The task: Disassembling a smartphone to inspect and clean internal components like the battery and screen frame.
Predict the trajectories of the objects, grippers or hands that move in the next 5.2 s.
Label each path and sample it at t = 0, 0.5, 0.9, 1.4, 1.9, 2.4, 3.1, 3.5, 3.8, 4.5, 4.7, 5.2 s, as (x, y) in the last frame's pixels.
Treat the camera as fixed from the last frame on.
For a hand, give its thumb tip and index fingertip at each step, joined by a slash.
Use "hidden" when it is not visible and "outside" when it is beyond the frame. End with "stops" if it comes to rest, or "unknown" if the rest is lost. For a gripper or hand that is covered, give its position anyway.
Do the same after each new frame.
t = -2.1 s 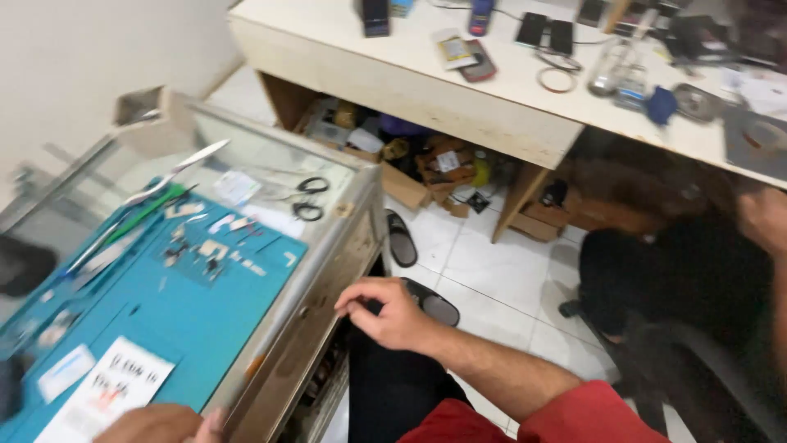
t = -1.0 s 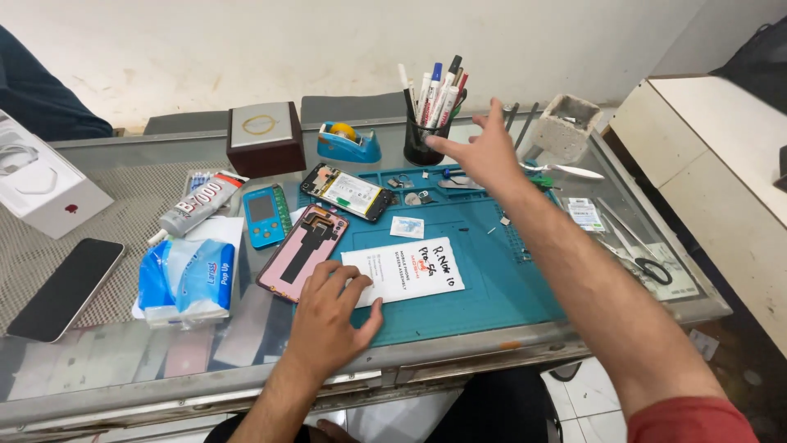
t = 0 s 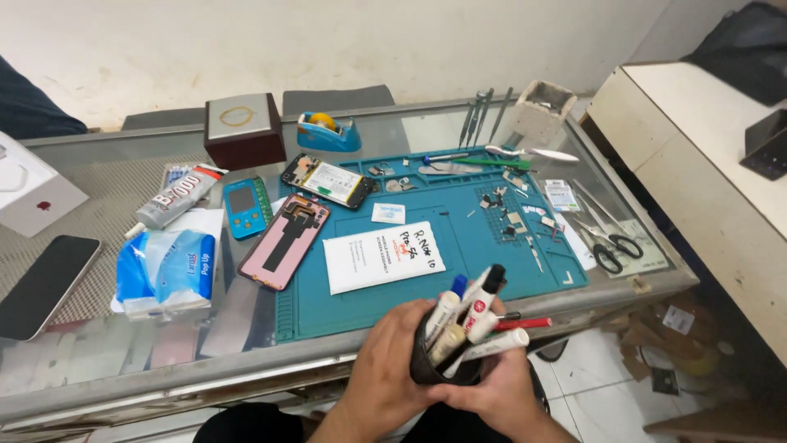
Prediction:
black mesh pen holder: (440, 351) (444, 378) (453, 388) (467, 398) (470, 399) (475, 395) (472, 393) (471, 392) (469, 384) (455, 380) (449, 373) (444, 346)
bunch of markers and pens: (473, 322) (523, 380) (565, 396) (613, 358) (622, 358) (617, 359) (624, 369) (616, 371) (630, 373) (501, 358) (488, 350) (495, 317)
left hand: (459, 380)/(431, 305) (469, 398)/(447, 341) (474, 407)/(446, 344) (483, 410)/(455, 350) (479, 409)/(458, 353) (482, 400)/(463, 351) (488, 414)/(462, 346) (489, 415)/(461, 342) (484, 406)/(457, 337) (481, 411)/(463, 335) (470, 409)/(452, 327) (472, 413)/(434, 292)
right hand: (440, 387)/(472, 287) (486, 382)/(513, 365) (538, 401)/(581, 381) (642, 355)/(651, 315) (670, 357)/(674, 312) (662, 357)/(667, 311) (671, 370)/(677, 323) (655, 375)/(668, 331) (690, 373)/(706, 325) (462, 367)/(477, 341) (452, 374)/(457, 320) (445, 367)/(463, 276)

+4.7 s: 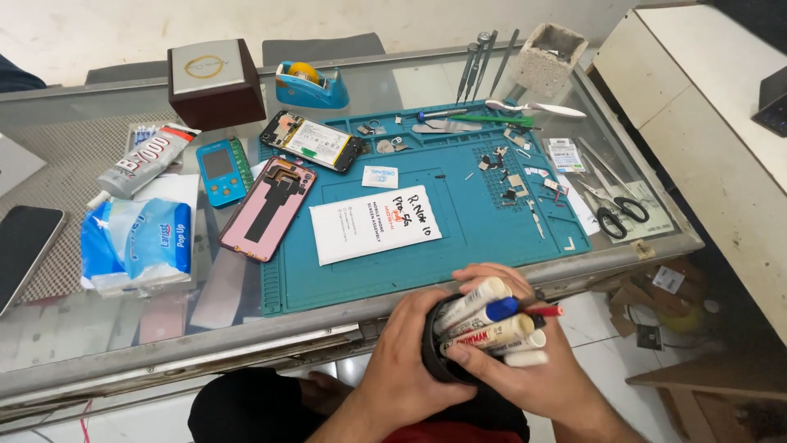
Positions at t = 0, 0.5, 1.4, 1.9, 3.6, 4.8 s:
black mesh pen holder: (450, 345) (445, 317) (396, 81) (398, 65) stops
bunch of markers and pens: (494, 324) (503, 287) (396, 25) (389, 15) stops
left hand: (471, 380)/(453, 297) (475, 388)/(435, 262) (398, 279)/(372, 237) (393, 275)/(370, 237) outside (197, 143)/(183, 133)
right hand: (454, 348)/(458, 291) (446, 339)/(466, 244) (368, 56)/(400, 25) (368, 66)/outside (665, 134)/(667, 168) (628, 115)/(638, 107)

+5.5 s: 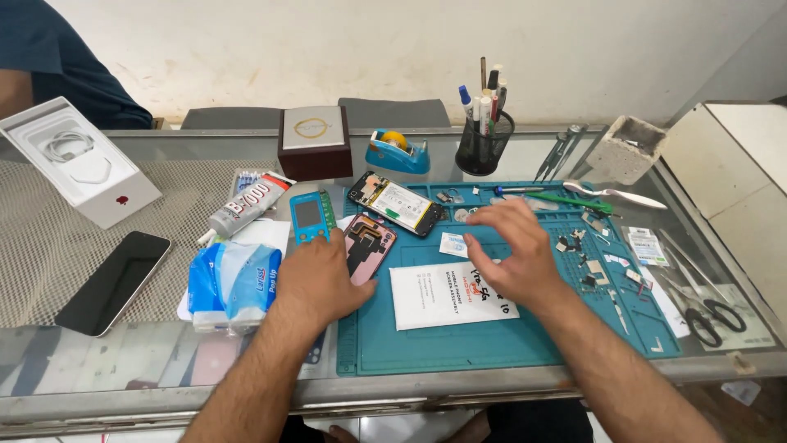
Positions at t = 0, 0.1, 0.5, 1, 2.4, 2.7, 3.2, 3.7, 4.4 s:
pink-backed phone screen assembly: (359, 256) (360, 256) (409, 240) (426, 269) (414, 293) stops
black smartphone with exposed battery: (396, 203) (396, 203) (396, 203) (396, 203) (388, 199) (415, 202) (448, 230) (441, 240) (443, 242)
left hand: (375, 278)/(334, 251) (370, 281)/(335, 250) (400, 274)/(399, 227) (418, 287)/(423, 248) (398, 286)/(393, 264) (390, 241)/(374, 221) (463, 276)/(445, 178) (452, 267)/(446, 193) (449, 270)/(444, 200)
right hand: (466, 236)/(464, 224) (460, 242)/(457, 232) (459, 248)/(463, 209) (456, 259)/(473, 210) (382, 231)/(403, 177) (423, 240)/(425, 187) (447, 283)/(449, 208) (448, 284)/(444, 220) (446, 284)/(442, 224)

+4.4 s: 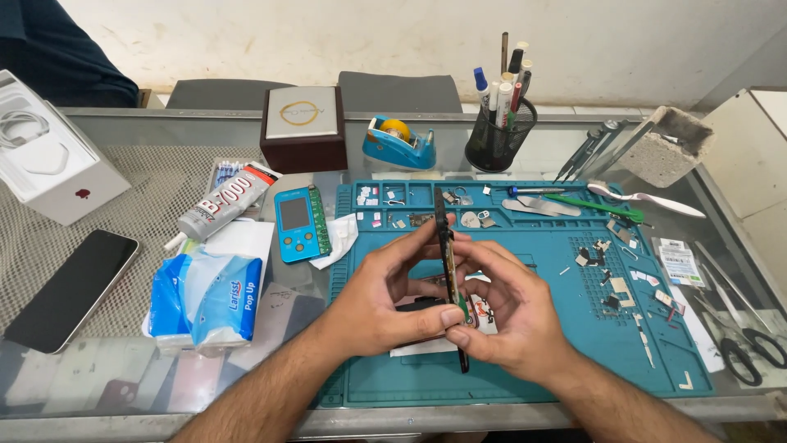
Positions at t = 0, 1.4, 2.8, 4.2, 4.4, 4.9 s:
black smartphone with exposed battery: (450, 273) (427, 306) (417, 307) (412, 321) stops
left hand: (456, 314)/(453, 219) (416, 302)/(462, 306) (418, 278)/(453, 327) (419, 279)/(446, 334) (420, 281)/(433, 344) (417, 286)/(433, 347)
right hand: (451, 328)/(450, 247) (459, 305)/(481, 221) (444, 311)/(468, 275) (437, 318)/(459, 269) (436, 320)/(442, 283) (446, 322)/(465, 264)

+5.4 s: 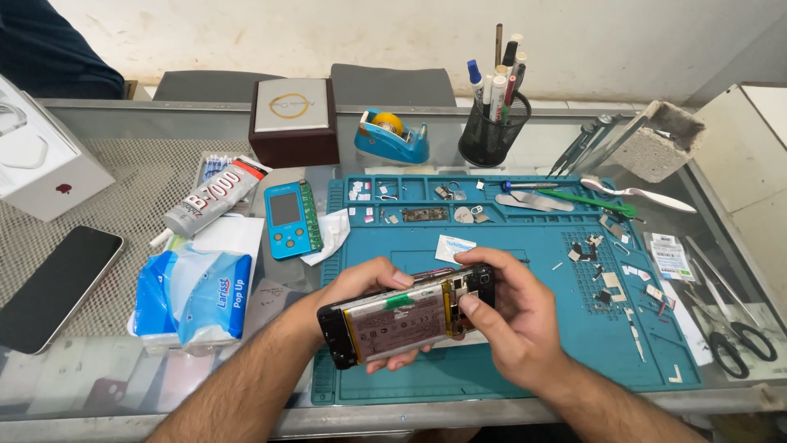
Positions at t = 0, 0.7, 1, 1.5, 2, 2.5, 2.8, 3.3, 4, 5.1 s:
black smartphone with exposed battery: (407, 316) (396, 287) (396, 287) (397, 288) (399, 289) (400, 291) (407, 280) (403, 265) (403, 264) (427, 259)
left hand: (411, 282)/(428, 348) (381, 252)/(449, 288) (381, 253)/(448, 288) (384, 256)/(451, 288) (389, 259)/(454, 288) (391, 259)/(453, 292) (403, 254)/(441, 293) (402, 251)/(428, 263) (401, 239)/(432, 267) (441, 285)/(423, 204)
right hand: (467, 298)/(459, 262) (467, 297)/(459, 247) (464, 295)/(458, 248) (464, 294)/(458, 250) (455, 288)/(455, 254) (454, 287)/(454, 256) (457, 278)/(478, 224) (447, 284)/(474, 219) (439, 288)/(460, 228) (444, 288)/(438, 281)

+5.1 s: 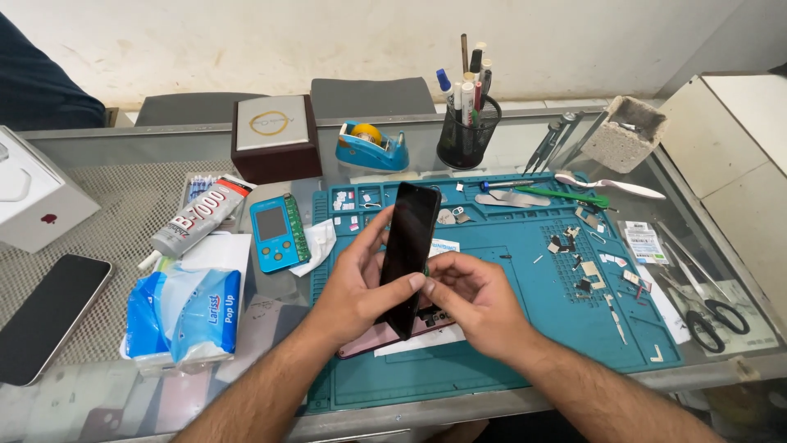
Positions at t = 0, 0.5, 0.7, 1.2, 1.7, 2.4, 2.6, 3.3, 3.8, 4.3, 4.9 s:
black smartphone with exposed battery: (407, 258) (404, 247) (402, 244) (397, 251) (406, 245) (404, 251) (404, 251) (404, 250) (365, 221) (367, 230) (375, 235)
left hand: (420, 281)/(400, 206) (422, 267)/(376, 191) (408, 255)/(369, 190) (408, 246)/(373, 199) (402, 252)/(374, 193) (387, 236)/(371, 195) (387, 235)/(372, 194) (388, 237)/(371, 196) (341, 209)/(344, 190) (344, 207)/(348, 193) (351, 211)/(368, 190)
right hand: (425, 285)/(419, 278) (434, 268)/(421, 251) (429, 275)/(419, 245) (436, 277)/(427, 249) (436, 262)/(427, 240) (431, 273)/(421, 243) (434, 283)/(420, 242) (440, 283)/(419, 245) (456, 260)/(445, 218) (421, 353)/(408, 270) (421, 360)/(418, 275)

